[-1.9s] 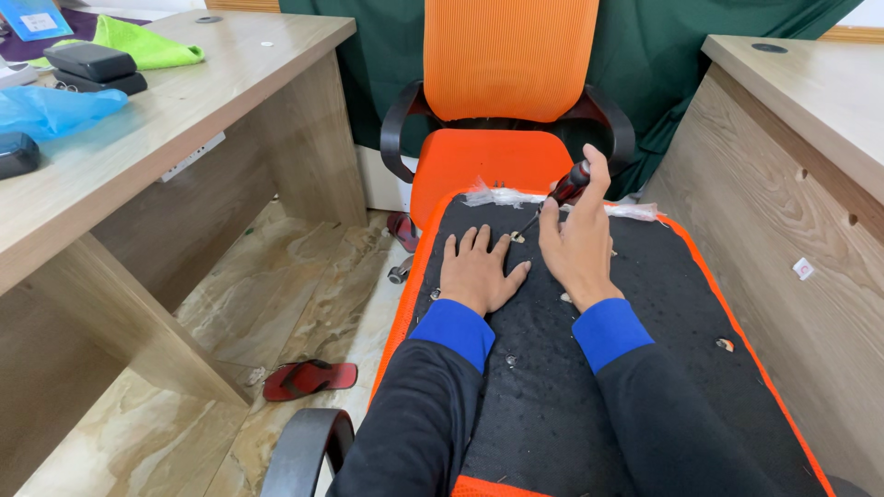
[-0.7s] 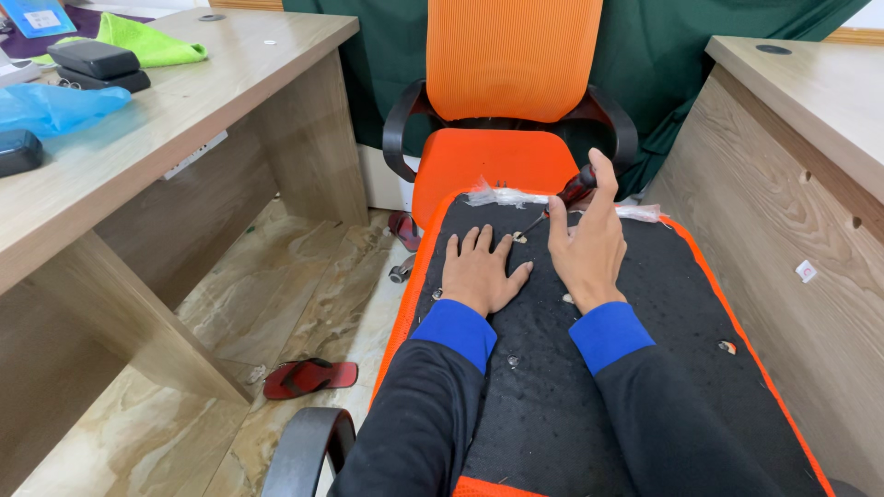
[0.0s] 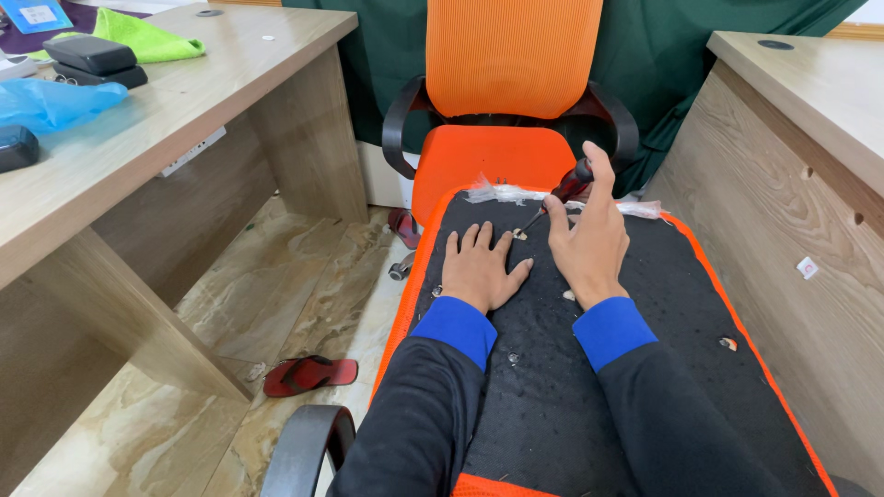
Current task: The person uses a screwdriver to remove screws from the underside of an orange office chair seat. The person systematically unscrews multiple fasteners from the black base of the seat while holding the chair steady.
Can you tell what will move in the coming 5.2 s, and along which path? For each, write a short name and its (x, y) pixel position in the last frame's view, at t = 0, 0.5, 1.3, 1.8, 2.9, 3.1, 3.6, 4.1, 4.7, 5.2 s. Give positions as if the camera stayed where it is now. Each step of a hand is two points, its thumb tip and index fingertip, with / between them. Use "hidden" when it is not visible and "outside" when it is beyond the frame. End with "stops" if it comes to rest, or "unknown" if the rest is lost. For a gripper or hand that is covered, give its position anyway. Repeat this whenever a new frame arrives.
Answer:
red and black screwdriver: (561, 193) (561, 193) (564, 191) (564, 192) (552, 188) (550, 182) (537, 174) (535, 173) (542, 173) (547, 172)
right hand: (553, 201)/(596, 149) (554, 196)/(598, 145) (556, 192)/(598, 141) (557, 195)/(600, 144) (547, 192)/(577, 135) (540, 181)/(570, 120) (529, 176)/(551, 109) (522, 178)/(547, 118) (536, 173)/(563, 106) (536, 178)/(569, 118)

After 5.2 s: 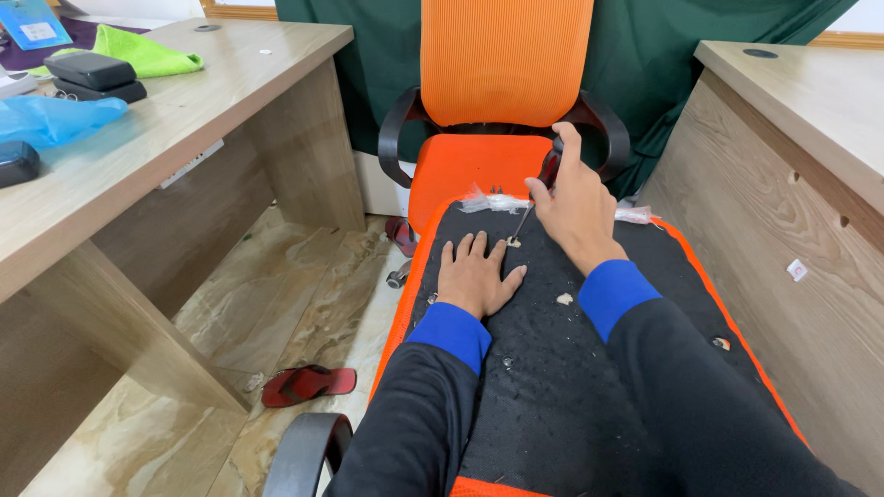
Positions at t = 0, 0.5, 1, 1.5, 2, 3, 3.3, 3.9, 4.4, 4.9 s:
red and black screwdriver: (541, 182) (543, 188) (566, 198) (575, 210) (546, 189) (524, 179) (527, 181) (530, 181) (529, 182) (521, 182)
right hand: (531, 187)/(562, 129) (534, 183)/(562, 133) (560, 194)/(605, 146) (579, 208)/(630, 165) (540, 191)/(571, 138) (515, 179)/(537, 130) (519, 173)/(535, 125) (525, 172)/(539, 130) (525, 169)/(535, 119) (517, 177)/(529, 137)

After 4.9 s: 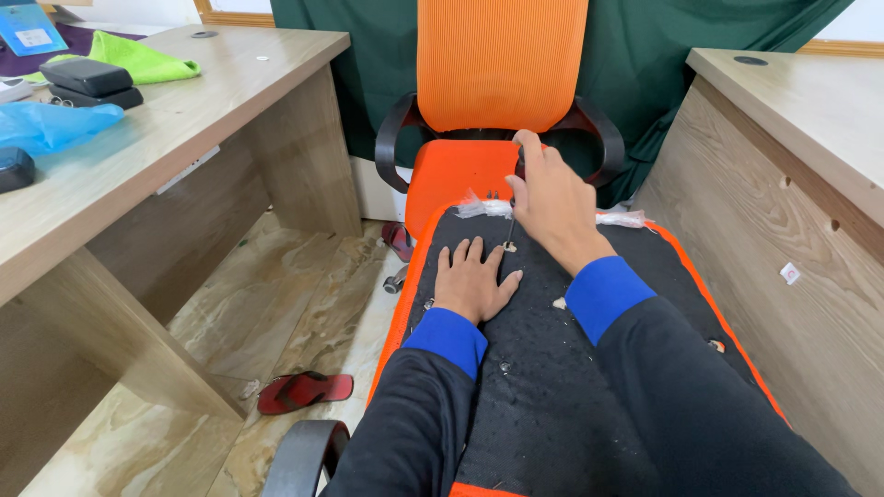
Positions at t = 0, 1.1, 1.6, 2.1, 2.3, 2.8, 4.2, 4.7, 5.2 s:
red and black screwdriver: (518, 186) (544, 194) (542, 198) (540, 201) (545, 202) (545, 197) (525, 188) (527, 191) (541, 191)
right hand: (513, 181)/(525, 141) (547, 172)/(558, 140) (539, 196)/(560, 147) (531, 202)/(557, 154) (535, 204)/(569, 152) (541, 198)/(571, 146) (517, 191)/(535, 130) (516, 193)/(537, 140) (531, 187)/(560, 129)

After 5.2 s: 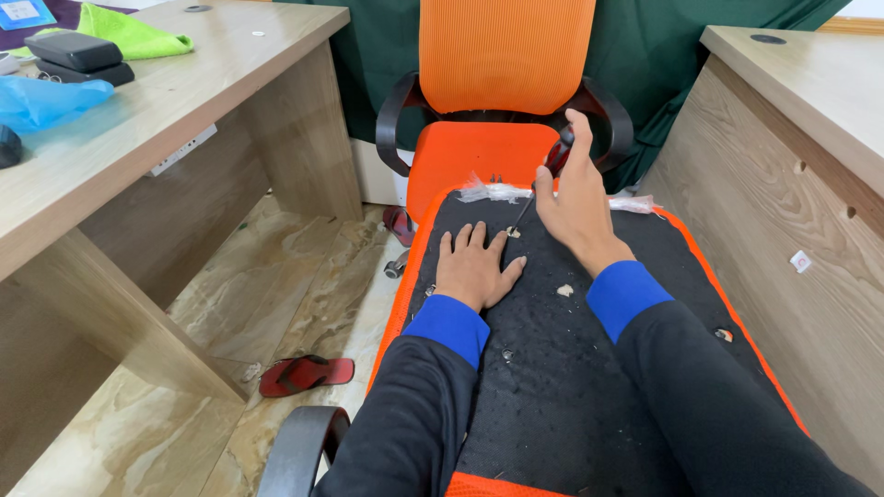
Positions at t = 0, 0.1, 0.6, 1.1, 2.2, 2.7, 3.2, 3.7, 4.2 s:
red and black screwdriver: (547, 173) (544, 171) (529, 171) (528, 168) (543, 172) (535, 171) (540, 173) (531, 170) (541, 174)
right hand: (537, 168)/(569, 106) (536, 174)/(563, 112) (518, 171)/(542, 114) (518, 163)/(538, 105) (534, 170)/(563, 107) (527, 177)/(550, 117) (529, 175)/(557, 118) (518, 167)/(548, 113) (531, 170)/(560, 111)

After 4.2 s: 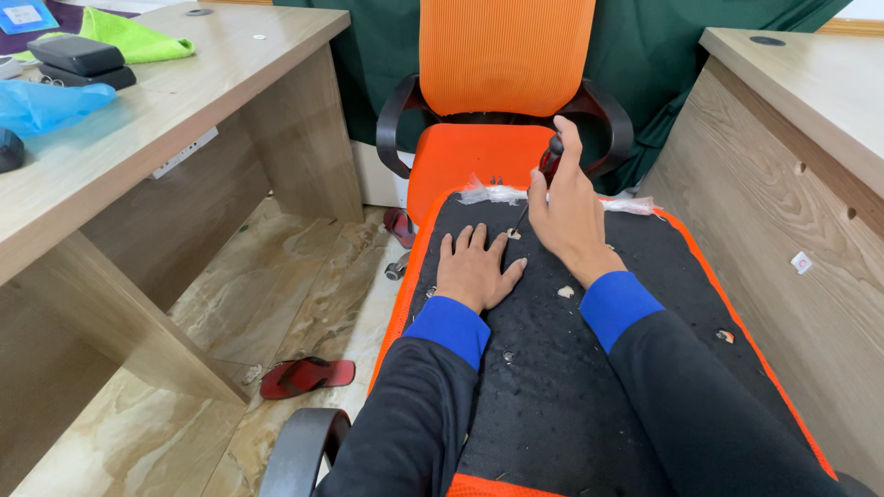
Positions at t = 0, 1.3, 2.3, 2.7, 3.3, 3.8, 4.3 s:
red and black screwdriver: (541, 177) (536, 184) (558, 189) (552, 184) (522, 175) stops
right hand: (532, 173)/(561, 114) (526, 193)/(553, 135) (552, 195)/(596, 139) (548, 184)/(587, 131) (512, 175)/(529, 117) (511, 179)/(527, 119) (510, 182)/(530, 125)

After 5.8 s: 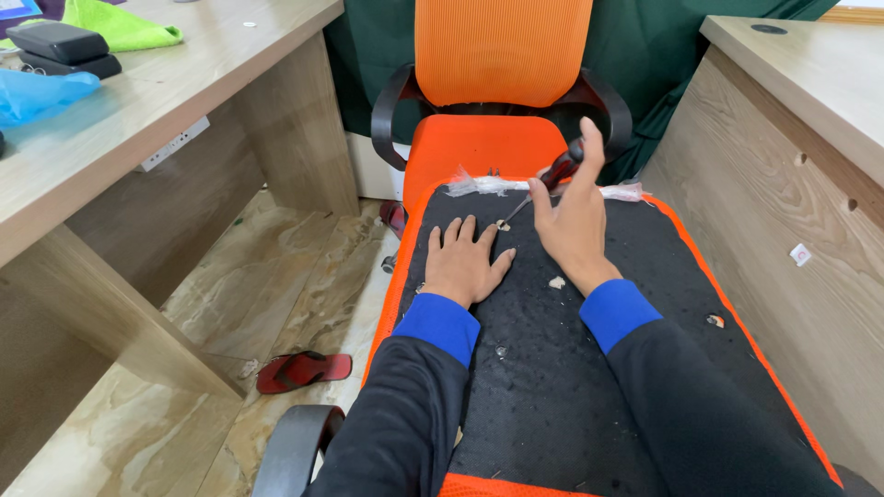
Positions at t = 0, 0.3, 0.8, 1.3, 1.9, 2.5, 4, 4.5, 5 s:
red and black screwdriver: (550, 178) (581, 216) (590, 246) (704, 267) (746, 285) (738, 285) (750, 294) (721, 278) (714, 272)
left hand: (511, 253)/(493, 222) (512, 254)/(493, 223) (550, 301)/(531, 261) (606, 467)/(575, 357) (598, 476)/(609, 378) (650, 437)/(627, 349) (642, 430)/(628, 350) (641, 428)/(623, 349) (642, 422)/(618, 347)
right hand: (537, 181)/(592, 123) (590, 200)/(642, 182) (600, 221)/(631, 207) (710, 244)/(771, 197) (751, 259)/(830, 216) (753, 253)/(818, 227) (771, 275)/(840, 240) (720, 266)/(769, 205) (703, 272)/(761, 200)

